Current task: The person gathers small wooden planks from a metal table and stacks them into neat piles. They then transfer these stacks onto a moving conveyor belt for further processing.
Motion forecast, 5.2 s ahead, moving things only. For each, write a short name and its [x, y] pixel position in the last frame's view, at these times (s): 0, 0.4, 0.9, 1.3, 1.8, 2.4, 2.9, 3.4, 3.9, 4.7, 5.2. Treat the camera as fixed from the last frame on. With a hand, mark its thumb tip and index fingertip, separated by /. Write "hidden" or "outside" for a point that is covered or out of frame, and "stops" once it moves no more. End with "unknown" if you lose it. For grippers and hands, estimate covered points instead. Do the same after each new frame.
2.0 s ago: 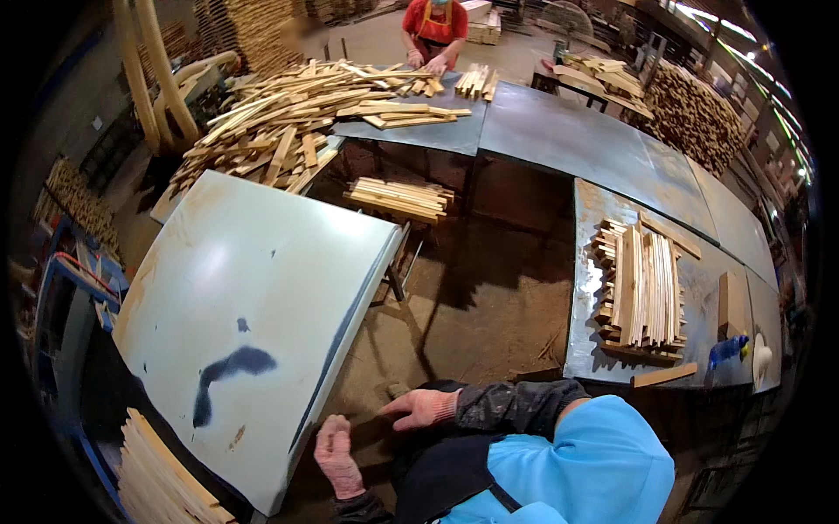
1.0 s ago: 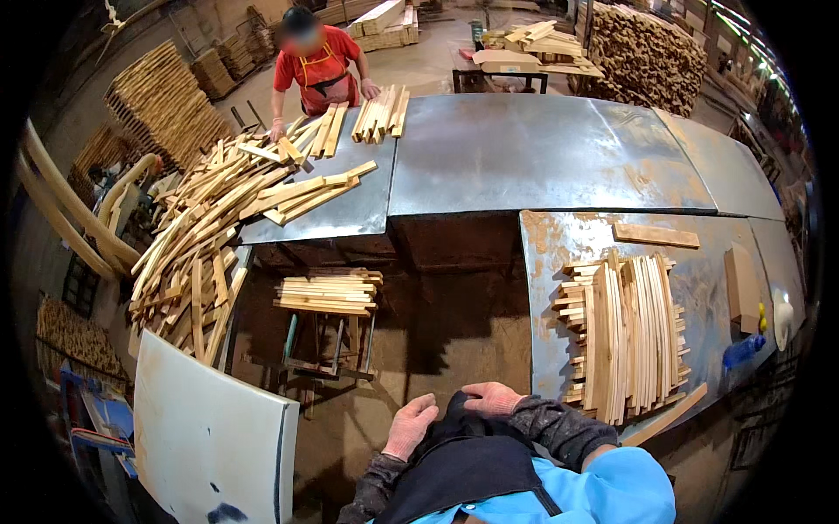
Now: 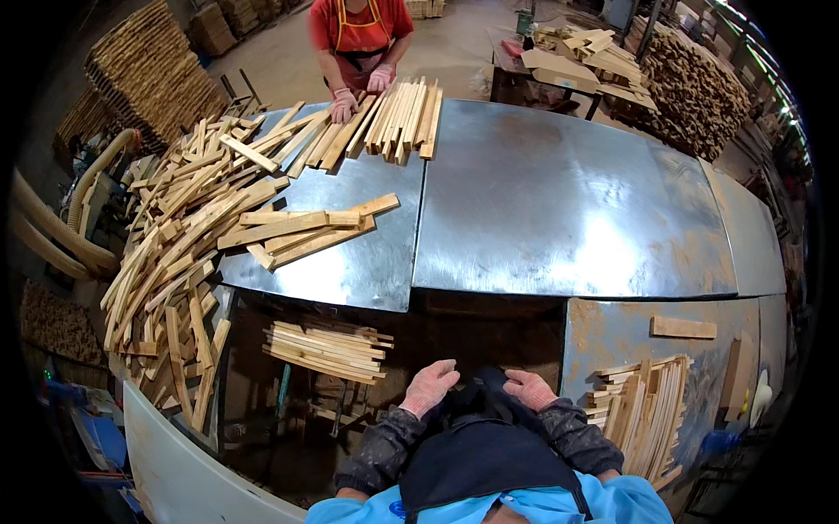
wooden plank: [273, 229] [273, 229] [273, 229] [256, 232] [295, 244] [343, 292] [347, 297] [345, 297] [347, 291] [338, 285] [330, 285]
wooden plank: [308, 217] [308, 217] [308, 217] [281, 223] [290, 235] [348, 288] [355, 292] [353, 294] [356, 289] [346, 285] [347, 286]
slightly curved wooden plank: [337, 221] [337, 221] [337, 221] [337, 221] [337, 221] [337, 221] [320, 239] [329, 261] [383, 277] [347, 277] [348, 278]
pale wooden plank: [323, 242] [323, 242] [323, 242] [323, 242] [323, 242] [323, 242] [314, 252] [330, 269] [368, 280] [360, 281] [360, 278]
left hand: [457, 375]/[453, 363] [438, 359]/[432, 354] [410, 322]/[405, 326] [398, 336]/[398, 339] [344, 270]/[352, 267] [387, 290]/[388, 294] [391, 296]/[390, 303] [388, 300]/[389, 304] [392, 292]/[391, 295] [375, 285]/[380, 307] [378, 279]/[382, 298]
right hand: [505, 388]/[509, 373] [491, 338]/[493, 326] [387, 269]/[383, 253] [330, 239]/[316, 218] [341, 256]/[339, 257] [426, 294]/[412, 284] [360, 246]/[346, 227] [380, 278]/[366, 254] [407, 289]/[392, 291] [366, 287]/[365, 285] [272, 268]/[276, 246]

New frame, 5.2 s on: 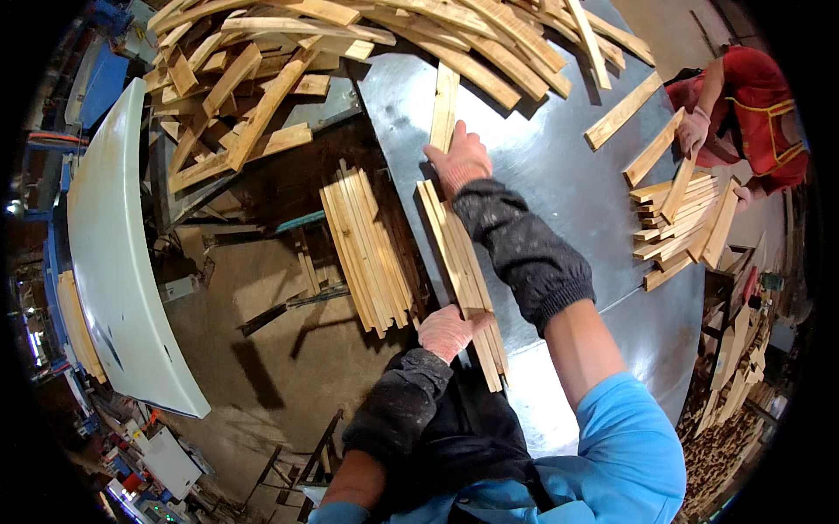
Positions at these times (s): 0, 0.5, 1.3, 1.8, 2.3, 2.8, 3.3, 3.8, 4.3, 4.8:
wooden plank: [459, 286] [460, 283] [450, 290] [455, 312] [514, 362] [464, 456] [486, 469] [507, 480] outside outside
wooden plank: [465, 284] [469, 283] [470, 299] [486, 336] [544, 433] outside outside outside [501, 520] outside
slightly curved wooden plank: [477, 286] [479, 281] [489, 306] stops
short wooden plank: [444, 107] [487, 159] [495, 131] stops
left hand: [492, 321]/[469, 318] [490, 322]/[465, 322] [470, 314]/[449, 316] [473, 368]/[453, 356] [531, 467]/[524, 338] [462, 515]/[490, 478] [484, 521]/[513, 500] [500, 523]/[531, 505] outside/[537, 511] outside
right hand: [431, 151]/[464, 129] [498, 199]/[505, 172] [501, 339]/[511, 312] [459, 349]/[476, 298] [481, 428]/[507, 367] [427, 461]/[462, 423] [451, 462]/[481, 435] [462, 474]/[492, 452] [461, 489]/[487, 480] [430, 512]/[439, 507]

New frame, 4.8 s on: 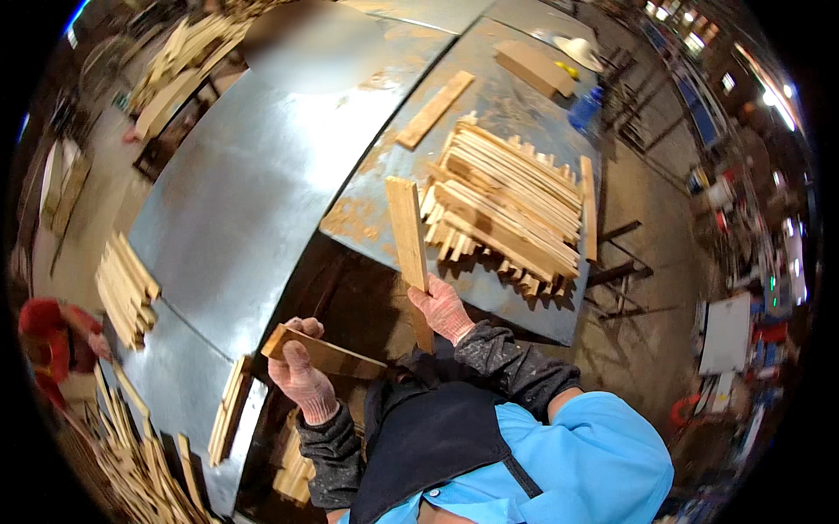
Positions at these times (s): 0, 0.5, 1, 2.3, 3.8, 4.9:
wooden plank: [321, 354] [445, 275] [470, 261] [482, 234] [492, 222] [493, 248]
wooden plank: [412, 255] [533, 216] [543, 202] stops
long brown wooden plank: [589, 207] [589, 207] [592, 199] [512, 129] [518, 101] [569, 200]
left hand: [291, 342]/[296, 321] [459, 284]/[453, 270] [482, 268]/[476, 260] [479, 223]/[462, 213] [506, 219]/[493, 210] [502, 248]/[495, 238]
right hand: [412, 290]/[409, 275] [521, 209]/[523, 211] [577, 219]/[589, 217] [529, 210]/[520, 197] [481, 270]/[458, 246] [474, 263]/[462, 258]

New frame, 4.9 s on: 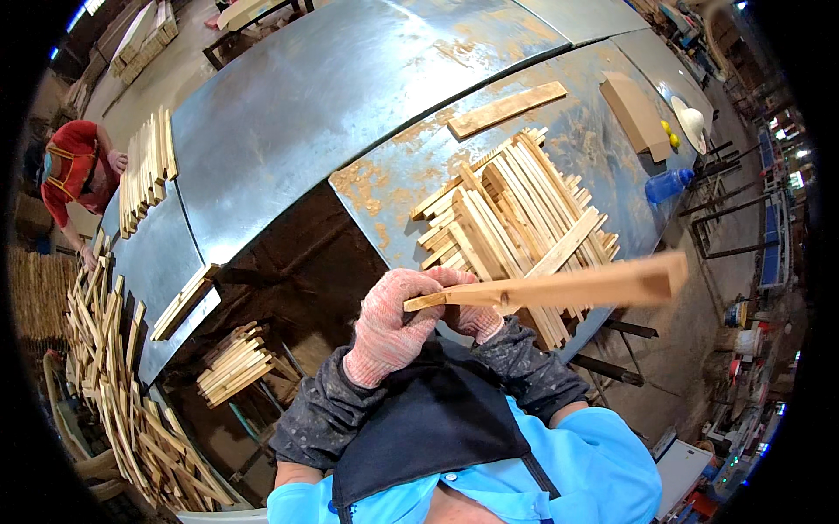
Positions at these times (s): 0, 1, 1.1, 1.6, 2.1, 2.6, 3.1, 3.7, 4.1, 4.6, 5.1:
wooden plank: [426, 303] [406, 278] [405, 278] [398, 277] [413, 269] [399, 266] [396, 279] [379, 281] [439, 267] [538, 259] [523, 270]
wooden plank: [564, 249] [564, 249] [564, 249] [564, 249] [564, 249] [564, 249] [564, 249] [564, 249] [564, 249] [564, 249] [548, 279]
long brown wooden plank: [570, 287] [496, 183] [495, 181] [488, 174] [502, 177] [484, 162] [483, 177] [399, 181] [546, 215] [562, 306] [540, 305]
left hand: [440, 307]/[433, 294] [424, 288]/[420, 273] [424, 286]/[418, 273] [414, 283]/[409, 272] [431, 279]/[422, 265] [423, 278]/[410, 263] [418, 292]/[409, 277] [411, 286]/[394, 268] [419, 308]/[424, 274] [517, 299]/[521, 253] [505, 309]/[504, 265]
right hand: [424, 297]/[417, 285] [411, 305]/[407, 278] [408, 306]/[405, 278] [402, 304]/[400, 277] [440, 260]/[414, 258] [427, 251]/[410, 244] [421, 267]/[399, 265] [389, 306]/[381, 282] [483, 255]/[483, 242] [538, 314]/[535, 315] [516, 317]/[514, 319]

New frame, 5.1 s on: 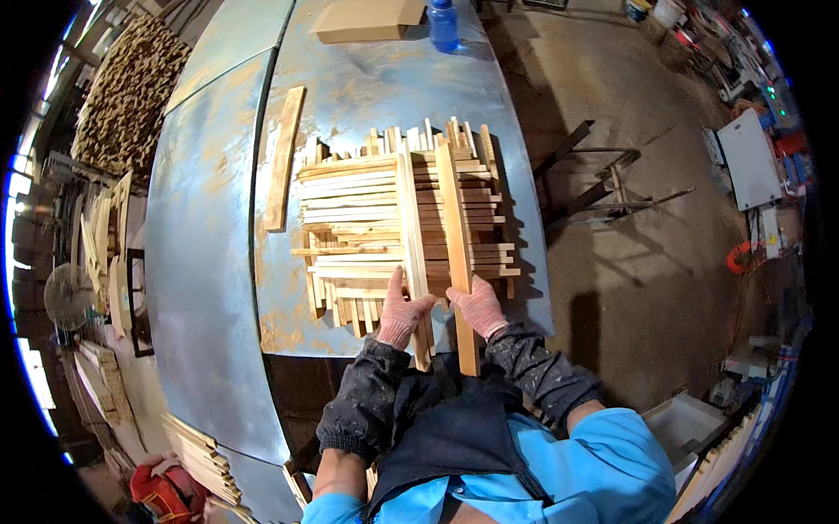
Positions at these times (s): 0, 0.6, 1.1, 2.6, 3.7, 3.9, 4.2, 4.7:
wooden plank: [412, 255] [420, 292] [414, 300] [348, 345] [362, 303] [363, 301] [368, 304] [354, 249]
wooden plank: [419, 252] [420, 287] [406, 300] [315, 375] [364, 308] [355, 306] [350, 311] [333, 253]
long brown wooden plank: [458, 255] [425, 280] [410, 296] [324, 362] [530, 216] [527, 226] [525, 229] [504, 253]
left hand: [434, 298]/[399, 268] [441, 334]/[420, 301] [434, 342]/[411, 313] [379, 374]/[353, 350] [391, 341]/[371, 311] [395, 338]/[370, 308] [400, 338]/[374, 308] [403, 296]/[375, 268]
right hand: [448, 291]/[455, 288] [427, 298]/[445, 281] [419, 318]/[431, 290] [363, 352]/[359, 329] [525, 233]/[529, 221] [527, 244]/[530, 236] [533, 243]/[539, 231] [415, 344]/[409, 297]

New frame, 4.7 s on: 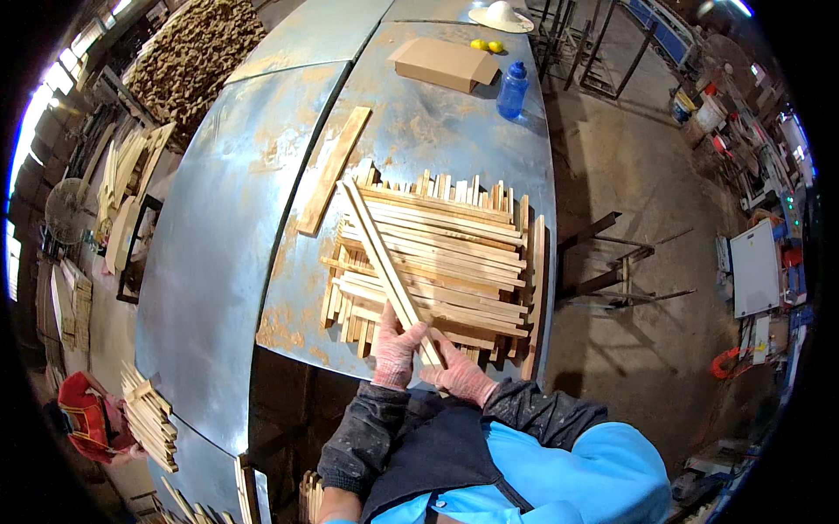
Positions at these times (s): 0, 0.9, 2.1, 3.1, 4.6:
wooden plank: [388, 272] [437, 146] stops
wooden plank: [396, 269] [465, 130] stops
slightly curved wooden plank: [246, 490] [246, 490] [246, 490] [250, 495] [263, 463]
pale wooden plank: [240, 490] [240, 490] [240, 490] [240, 493] [300, 353]
left hand: [426, 326]/[405, 294] [352, 416]/[351, 405] [304, 466]/[307, 460] [247, 477]/[275, 495] [281, 470]/[272, 454]
right hand: [424, 372]/[427, 329] [426, 218]/[436, 193] [302, 436]/[300, 416] [247, 424]/[249, 416] [363, 383]/[359, 367]

